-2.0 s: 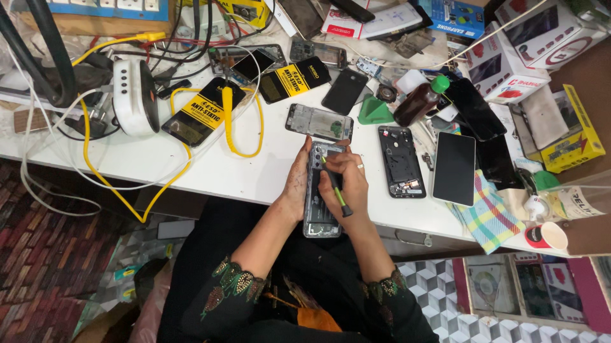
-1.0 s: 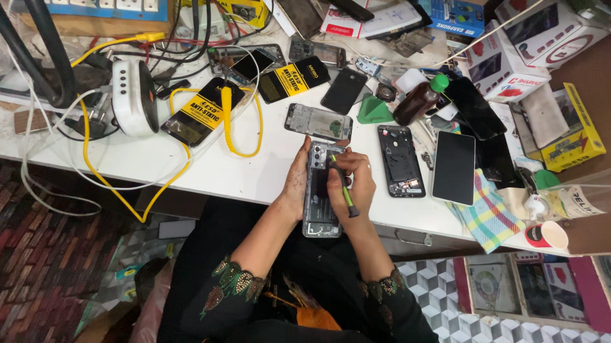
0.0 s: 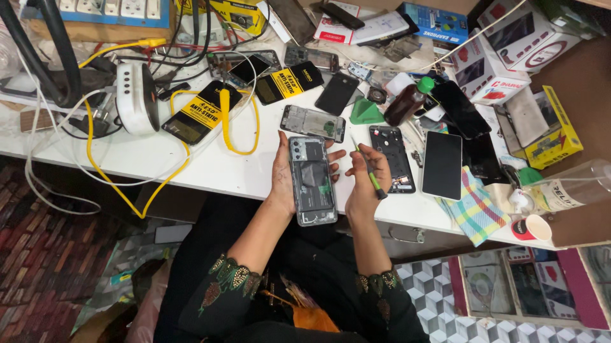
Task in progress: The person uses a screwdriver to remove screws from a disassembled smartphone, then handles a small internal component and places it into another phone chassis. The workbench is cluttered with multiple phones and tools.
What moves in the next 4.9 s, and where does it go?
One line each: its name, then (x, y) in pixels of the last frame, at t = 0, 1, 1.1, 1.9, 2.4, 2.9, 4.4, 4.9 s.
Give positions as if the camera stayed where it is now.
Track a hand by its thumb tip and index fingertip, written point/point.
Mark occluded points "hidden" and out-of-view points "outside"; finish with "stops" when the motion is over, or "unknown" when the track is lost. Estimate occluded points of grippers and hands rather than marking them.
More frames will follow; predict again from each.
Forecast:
grey smartphone with back cover removed: (312, 181) (311, 179) (311, 180) (314, 181) (317, 184) (319, 189) stops
green and black precision screwdriver: (370, 173) (377, 181) (375, 179) (378, 173) (380, 161) (375, 157) (375, 164) (374, 165)
left hand: (276, 132)/(332, 141) (271, 133)/(325, 136) (271, 133)/(326, 136) (283, 130)/(335, 139) (292, 132)/(341, 146) (305, 135)/(344, 151) (309, 136)/(344, 161) (312, 136)/(342, 160)
right hand: (358, 154)/(360, 149) (368, 161)/(366, 160) (367, 159)/(372, 154) (367, 152)/(371, 152) (377, 151)/(375, 147) (354, 150)/(355, 152) stops

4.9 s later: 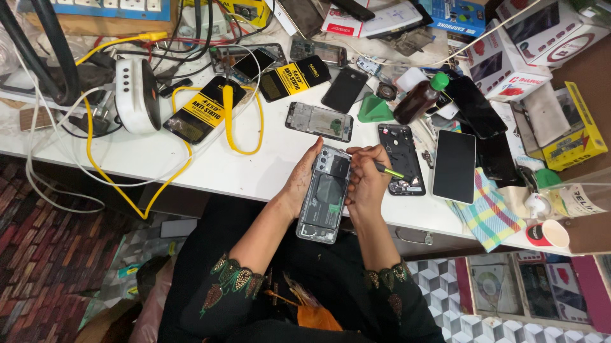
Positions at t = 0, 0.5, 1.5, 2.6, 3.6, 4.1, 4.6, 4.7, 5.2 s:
grey smartphone with back cover removed: (324, 194) (324, 194) (323, 192) (307, 175) (326, 157) (323, 176) (333, 176) (333, 182) (340, 191)
green and black precision screwdriver: (382, 168) (382, 168) (384, 169) (375, 186) (389, 182) (388, 182) (393, 179) (393, 182) (392, 186)
left hand: (317, 136)/(347, 161) (318, 137)/(349, 161) (312, 137)/(351, 158) (261, 136)/(309, 130) (269, 130)/(273, 124) (283, 123)/(323, 149) (309, 166)/(329, 162) (308, 163)/(331, 163) (354, 180)/(356, 156)
right hand: (361, 155)/(364, 158) (357, 154)/(360, 157) (370, 154)/(369, 155) (361, 165)/(359, 167) (369, 159)/(377, 164) (366, 160)/(375, 163) (370, 165)/(378, 162) (367, 165)/(379, 162) (365, 166)/(378, 166)

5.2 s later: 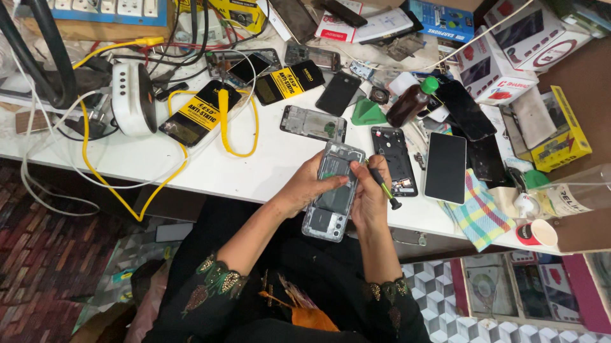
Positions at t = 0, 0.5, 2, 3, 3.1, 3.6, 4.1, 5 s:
grey smartphone with back cover removed: (333, 191) (325, 176) (327, 185) stops
green and black precision screwdriver: (384, 186) (389, 184) (358, 118) (343, 121) stops
left hand: (347, 180)/(349, 156) (332, 157)/(327, 144) (338, 168)/(333, 152) stops
right hand: (358, 166)/(370, 167) (381, 162)/(380, 161) (335, 131)/(395, 100) (326, 128)/(353, 104) (328, 128)/(354, 105) (326, 127)/(356, 106) (327, 127)/(355, 106) (330, 131)/(353, 110)

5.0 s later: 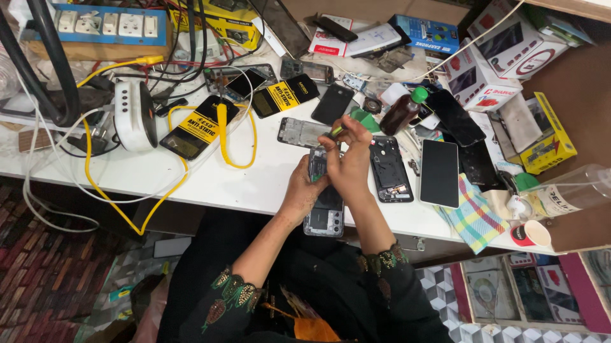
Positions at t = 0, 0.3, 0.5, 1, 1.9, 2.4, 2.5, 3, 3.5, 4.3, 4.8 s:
right hand: (326, 140)/(347, 119) (327, 142)/(343, 118) (326, 140)/(342, 114) (329, 138)/(349, 112) (328, 130)/(351, 109) (332, 130)/(347, 106) (333, 132)/(350, 107) (331, 130)/(350, 114) (331, 134)/(350, 113) (328, 136)/(351, 120) (339, 138)/(359, 113)

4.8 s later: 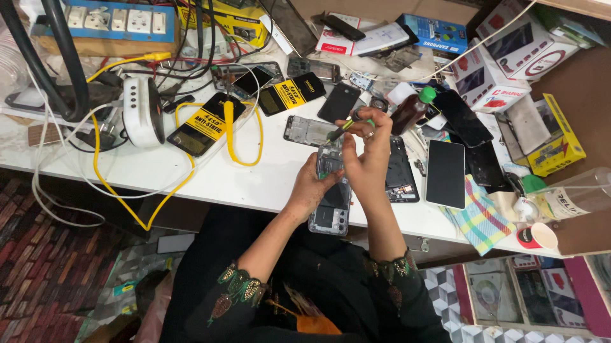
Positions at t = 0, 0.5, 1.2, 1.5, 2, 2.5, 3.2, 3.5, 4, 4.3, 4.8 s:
grey smartphone with back cover removed: (331, 191) (331, 191) (331, 189) (329, 188) (329, 189) (327, 188) (277, 129) (282, 128) (284, 127) (306, 96) (306, 160)
green and black precision screwdriver: (343, 128) (341, 127) (340, 125) (335, 128) (345, 127) (397, 159) (384, 163) (381, 162) (375, 164) (365, 165) (356, 163)
left hand: (342, 170)/(334, 156) (341, 171)/(334, 157) (340, 171)/(334, 153) (335, 173)/(330, 156) (340, 170)/(333, 155) (337, 168)/(329, 156) (303, 130)/(321, 108) (309, 125)/(333, 96) (310, 128)/(317, 106) (307, 112)/(305, 92) (309, 141)/(307, 135)
right hand: (346, 136)/(367, 111) (342, 136)/(360, 114) (337, 136)/(355, 114) (331, 136)/(345, 112) (342, 138)/(369, 115) (391, 160)/(433, 161) (378, 166)/(417, 159) (375, 168)/(411, 158) (368, 169)/(404, 158) (359, 169)/(392, 152) (353, 164)/(385, 142)

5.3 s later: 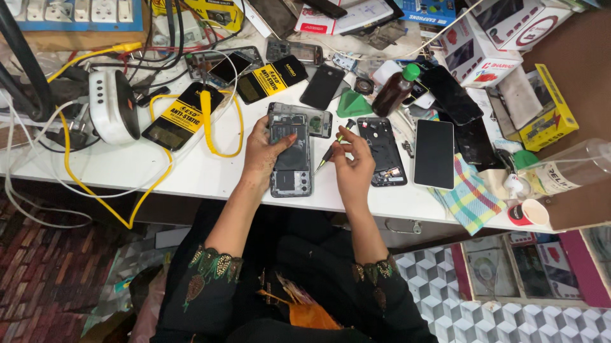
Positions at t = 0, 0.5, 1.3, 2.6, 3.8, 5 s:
grey smartphone with back cover removed: (290, 155) (290, 156) (289, 148) (291, 140) stops
green and black precision screwdriver: (334, 146) (333, 149) (326, 153) stops
left hand: (295, 138)/(281, 117) (295, 136)/(289, 117) (289, 127)/(285, 106) (303, 127)/(283, 92) (289, 128)/(276, 104) (288, 128)/(281, 110)
right hand: (335, 144)/(339, 127) (329, 147)/(333, 137) (332, 144)/(337, 139) (331, 145)/(336, 141) (393, 180)/(397, 165) (362, 144)/(364, 135)

